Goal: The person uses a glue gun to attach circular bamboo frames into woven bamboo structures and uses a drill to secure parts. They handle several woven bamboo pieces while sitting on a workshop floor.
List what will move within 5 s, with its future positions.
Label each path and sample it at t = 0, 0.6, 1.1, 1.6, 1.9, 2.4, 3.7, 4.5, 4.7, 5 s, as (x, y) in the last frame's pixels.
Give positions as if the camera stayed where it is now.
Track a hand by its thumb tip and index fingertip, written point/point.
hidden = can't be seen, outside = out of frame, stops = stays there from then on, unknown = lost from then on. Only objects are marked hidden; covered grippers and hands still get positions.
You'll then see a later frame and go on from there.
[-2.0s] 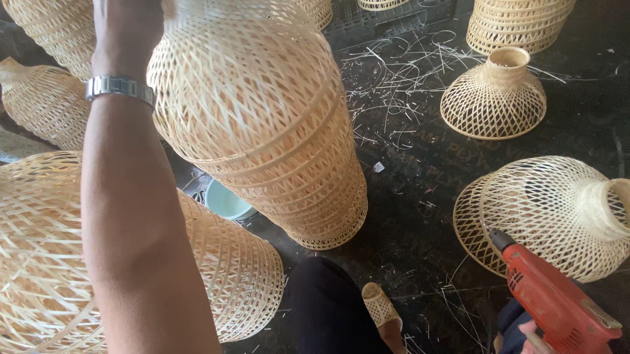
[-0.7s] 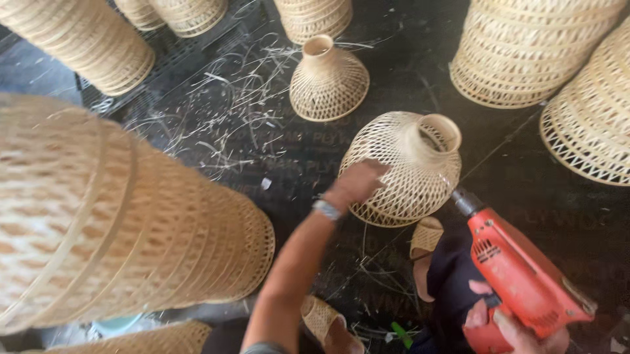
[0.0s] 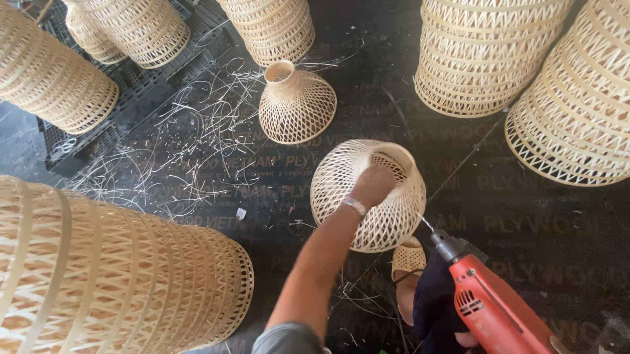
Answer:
red electric drill: (492, 307) (471, 260) (407, 248) (347, 289) (340, 295) (333, 297) (313, 311) (307, 311) (319, 313) (338, 300)
woven bamboo dome lampshade: (367, 195) (295, 248) (319, 290) (309, 294) (312, 293) (311, 294) (305, 295) stops
left hand: (383, 183)/(386, 182) (271, 252)/(267, 252) (287, 266)/(285, 271) (285, 274)/(289, 267) (282, 268)/(288, 261) (279, 263)/(285, 262) (282, 265)/(280, 267) (285, 268)/(285, 267) (284, 268)/(286, 264) (281, 263)/(284, 268)
right hand: (469, 318)/(466, 299) (460, 304)/(446, 280) (410, 287)/(404, 260) (356, 323)/(350, 295) (348, 332)/(343, 295) (340, 335)/(338, 302) (325, 341)/(324, 299) (318, 343)/(319, 298) (329, 348)/(330, 304) (348, 337)/(346, 305)

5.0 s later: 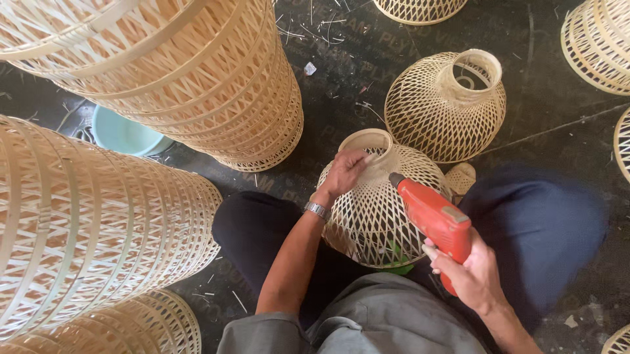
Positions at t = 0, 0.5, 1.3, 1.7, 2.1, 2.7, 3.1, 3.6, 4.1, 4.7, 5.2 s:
red electric drill: (434, 218) (436, 212) (426, 210) (419, 204) (453, 218) (493, 212) (503, 211) (495, 210) (495, 212) (461, 216) (443, 210)
woven bamboo dome lampshade: (382, 202) (384, 200) (385, 199) (383, 200) (384, 199) (390, 203) (382, 176) (383, 198) (381, 196) (384, 200) (387, 200)
left hand: (372, 158)/(368, 164) (372, 156)/(368, 162) (371, 159)/(368, 165) (370, 161)/(368, 163) (368, 156)/(366, 158) (403, 160)/(386, 158) (384, 156)/(388, 147) (380, 169)/(376, 166) (377, 167)/(377, 166) (374, 156)/(366, 162) (377, 155)/(368, 159)
right hand: (432, 253)/(438, 226) (432, 245)/(435, 219) (423, 237)/(438, 211) (416, 229)/(426, 208) (448, 253)/(453, 220) (483, 240)/(486, 215) (491, 241)/(494, 216) (485, 239)/(487, 218) (485, 244)/(485, 222) (458, 247)/(458, 225) (438, 243)/(441, 220)

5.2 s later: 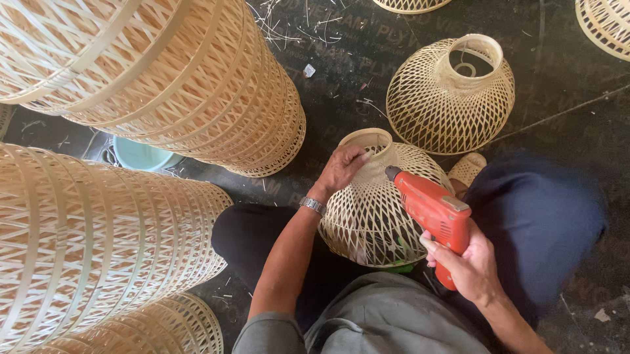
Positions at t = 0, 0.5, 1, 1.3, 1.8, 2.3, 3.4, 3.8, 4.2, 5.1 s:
red electric drill: (434, 210) (428, 209) (425, 209) (411, 210) (407, 209) (432, 213) (417, 207) (434, 217) (477, 213) (472, 213)
left hand: (368, 157)/(361, 161) (368, 157)/(362, 159) (369, 156)/(361, 161) (366, 160)/(361, 161) (370, 160)/(362, 165) (370, 155)/(361, 163) (370, 158)/(362, 163) (370, 155)/(365, 161) (399, 153)/(385, 154) (375, 173)/(369, 172)
right hand: (430, 245)/(434, 220) (425, 243)/(428, 221) (421, 240)/(426, 219) (409, 239)/(429, 209) (404, 237)/(419, 209) (430, 247)/(435, 221) (411, 232)/(424, 211) (429, 252)/(437, 224) (460, 245)/(465, 221) (462, 245)/(465, 223)

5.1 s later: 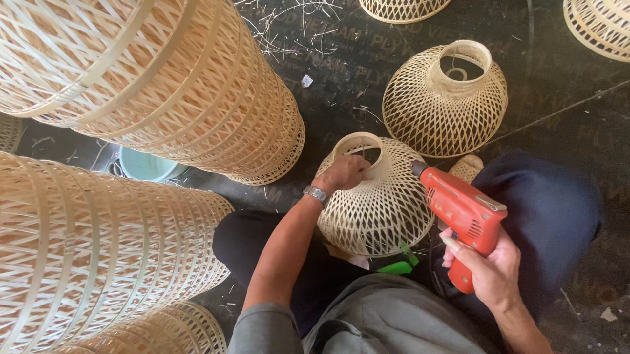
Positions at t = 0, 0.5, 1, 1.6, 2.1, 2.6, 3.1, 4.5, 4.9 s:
red electric drill: (463, 209) (446, 210) (429, 207) (417, 206) (413, 204) (404, 202) (404, 202) (568, 209) (553, 212)
woven bamboo dome lampshade: (377, 195) (377, 200) (379, 201) (379, 202) (379, 201) (379, 202) (378, 201) (364, 58) (350, 30)
left hand: (372, 175)/(366, 174) (370, 168)/(360, 173) (365, 159)/(360, 167) (361, 159)/(355, 164) (360, 158)/(353, 162) (358, 158)/(352, 161) (360, 158)/(354, 160) (335, 161)/(339, 148) (351, 169)/(357, 164)
right hand: (454, 241)/(456, 220) (444, 244)/(446, 219) (427, 240)/(430, 217) (415, 239)/(419, 218) (408, 233)/(414, 212) (399, 227)/(412, 203) (401, 229)/(412, 203) (557, 252)/(545, 250) (539, 255)/(536, 236)

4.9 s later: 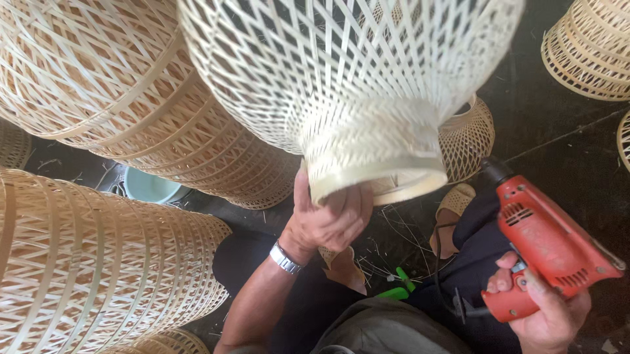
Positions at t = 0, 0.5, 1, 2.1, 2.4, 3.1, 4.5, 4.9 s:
red electric drill: (546, 236) (543, 255) (524, 231) (422, 237) (414, 234) (409, 231) (406, 237) (526, 232)
woven bamboo dome lampshade: (354, 69) (392, 130) (397, 75) (379, 225) (378, 223) (378, 225) (379, 222) (376, 207)
left hand: (355, 193)/(361, 189) (326, 206)/(357, 230) (347, 201)/(362, 198) (354, 193)/(350, 188) (356, 193)/(353, 187) (358, 193)/(354, 190) (356, 194)/(347, 192) (335, 182)/(333, 175)
right hand: (535, 278)/(531, 260) (514, 265)/(523, 233) (510, 264)/(513, 230) (423, 274)/(426, 243) (412, 267)/(417, 240) (410, 263)/(412, 239) (404, 269)/(412, 238) (517, 277)/(520, 241)

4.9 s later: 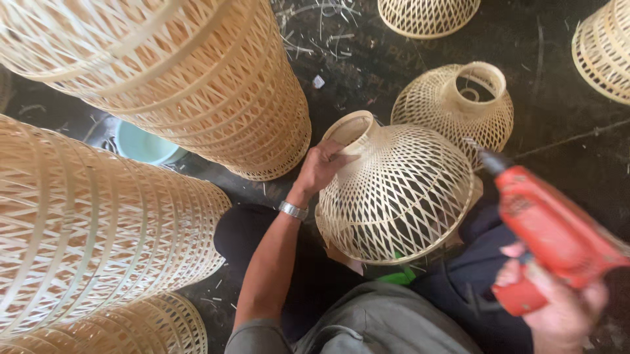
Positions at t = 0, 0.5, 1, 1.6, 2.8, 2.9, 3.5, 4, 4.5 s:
red electric drill: (551, 228) (616, 213) outside (566, 207) (519, 189) (518, 189) (540, 193) (585, 185) (605, 163)
woven bamboo dome lampshade: (394, 190) (422, 161) outside outside outside outside outside (417, 180) (454, 208)
left hand: (354, 160)/(353, 153) (354, 139)/(349, 122) (412, 175)/(431, 159) outside outside outside outside (265, 102)/(287, 80) (301, 139)/(316, 126)
right hand: (537, 271)/(542, 236) (618, 261)/(590, 258) (618, 261)/(599, 254) (552, 241)/(549, 207) (513, 216)/(514, 185) (512, 216)/(513, 184) (523, 216)/(528, 189) (566, 207)/(568, 176) (594, 182)/(588, 153)

